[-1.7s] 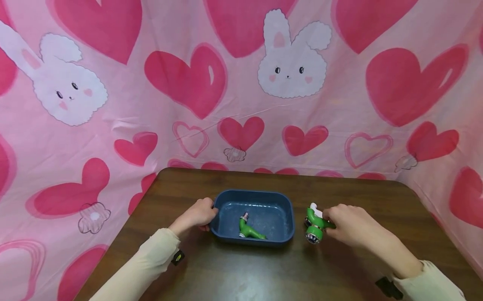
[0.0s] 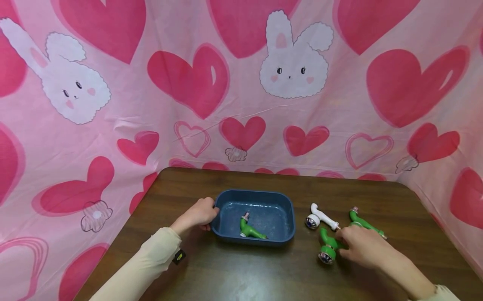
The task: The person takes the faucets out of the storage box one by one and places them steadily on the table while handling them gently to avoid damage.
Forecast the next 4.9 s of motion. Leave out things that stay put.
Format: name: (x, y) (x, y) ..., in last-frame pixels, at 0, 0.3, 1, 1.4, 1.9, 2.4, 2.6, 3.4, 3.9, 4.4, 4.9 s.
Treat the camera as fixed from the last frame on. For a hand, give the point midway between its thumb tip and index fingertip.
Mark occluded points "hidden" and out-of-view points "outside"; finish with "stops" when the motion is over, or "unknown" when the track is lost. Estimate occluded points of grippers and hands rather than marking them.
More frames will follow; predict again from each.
right hand: (342, 253) (344, 255) (343, 257) (343, 256) (344, 257) (344, 256) (343, 255) (343, 246) (343, 239) (343, 232) (340, 226)

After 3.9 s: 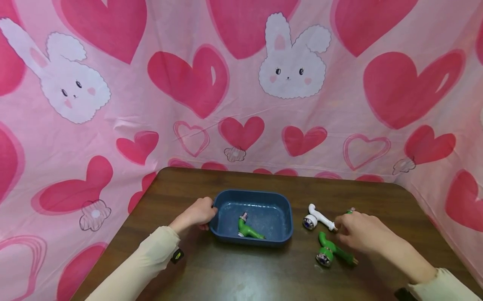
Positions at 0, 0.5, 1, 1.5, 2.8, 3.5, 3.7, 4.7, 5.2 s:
right hand: (340, 239) (340, 231) (337, 226) (337, 222) (324, 211) (312, 203) (309, 202) (295, 196) (290, 195)

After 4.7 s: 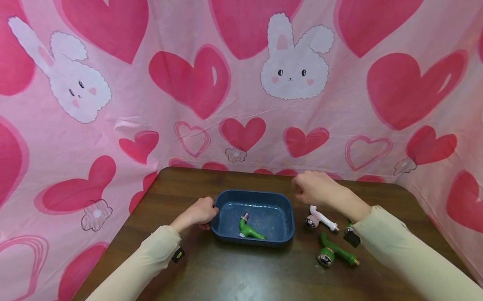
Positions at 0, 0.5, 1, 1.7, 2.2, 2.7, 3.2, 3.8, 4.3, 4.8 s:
right hand: (297, 197) (291, 196) (284, 197) (275, 195) (270, 195) (264, 199) (260, 202) (256, 209) (252, 214) (251, 219)

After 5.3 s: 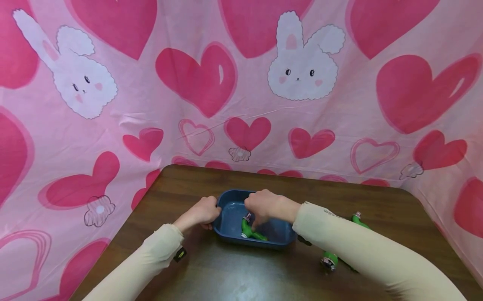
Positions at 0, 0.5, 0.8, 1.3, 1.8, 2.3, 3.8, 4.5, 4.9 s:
green faucet with white cap: (249, 232) (249, 231) (248, 231) (252, 225) (252, 226) (251, 225) (250, 221) (253, 219) (253, 218)

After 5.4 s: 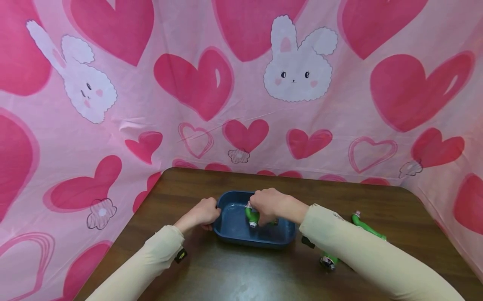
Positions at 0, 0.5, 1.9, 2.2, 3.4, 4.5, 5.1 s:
green faucet with white cap: (254, 217) (258, 214) (267, 215) (269, 214) (278, 211) (288, 215) (295, 214)
right hand: (258, 222) (262, 221) (273, 221) (276, 221) (286, 218) (296, 223) (304, 222)

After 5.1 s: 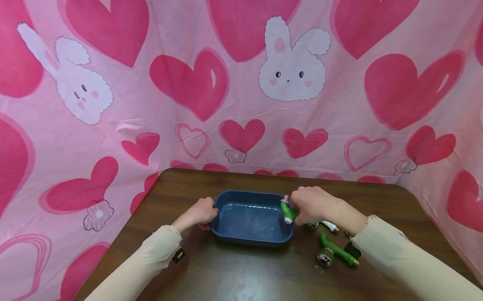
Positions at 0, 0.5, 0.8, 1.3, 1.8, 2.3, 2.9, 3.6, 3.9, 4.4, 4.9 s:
green faucet with white cap: (291, 213) (295, 215) (297, 216) (301, 216) (306, 217) (311, 220) (321, 225) (331, 230) (338, 234) (343, 237) (344, 238)
right hand: (299, 221) (302, 224) (304, 225) (310, 225) (312, 228) (319, 228) (329, 233) (341, 240) (348, 243) (355, 246) (356, 247)

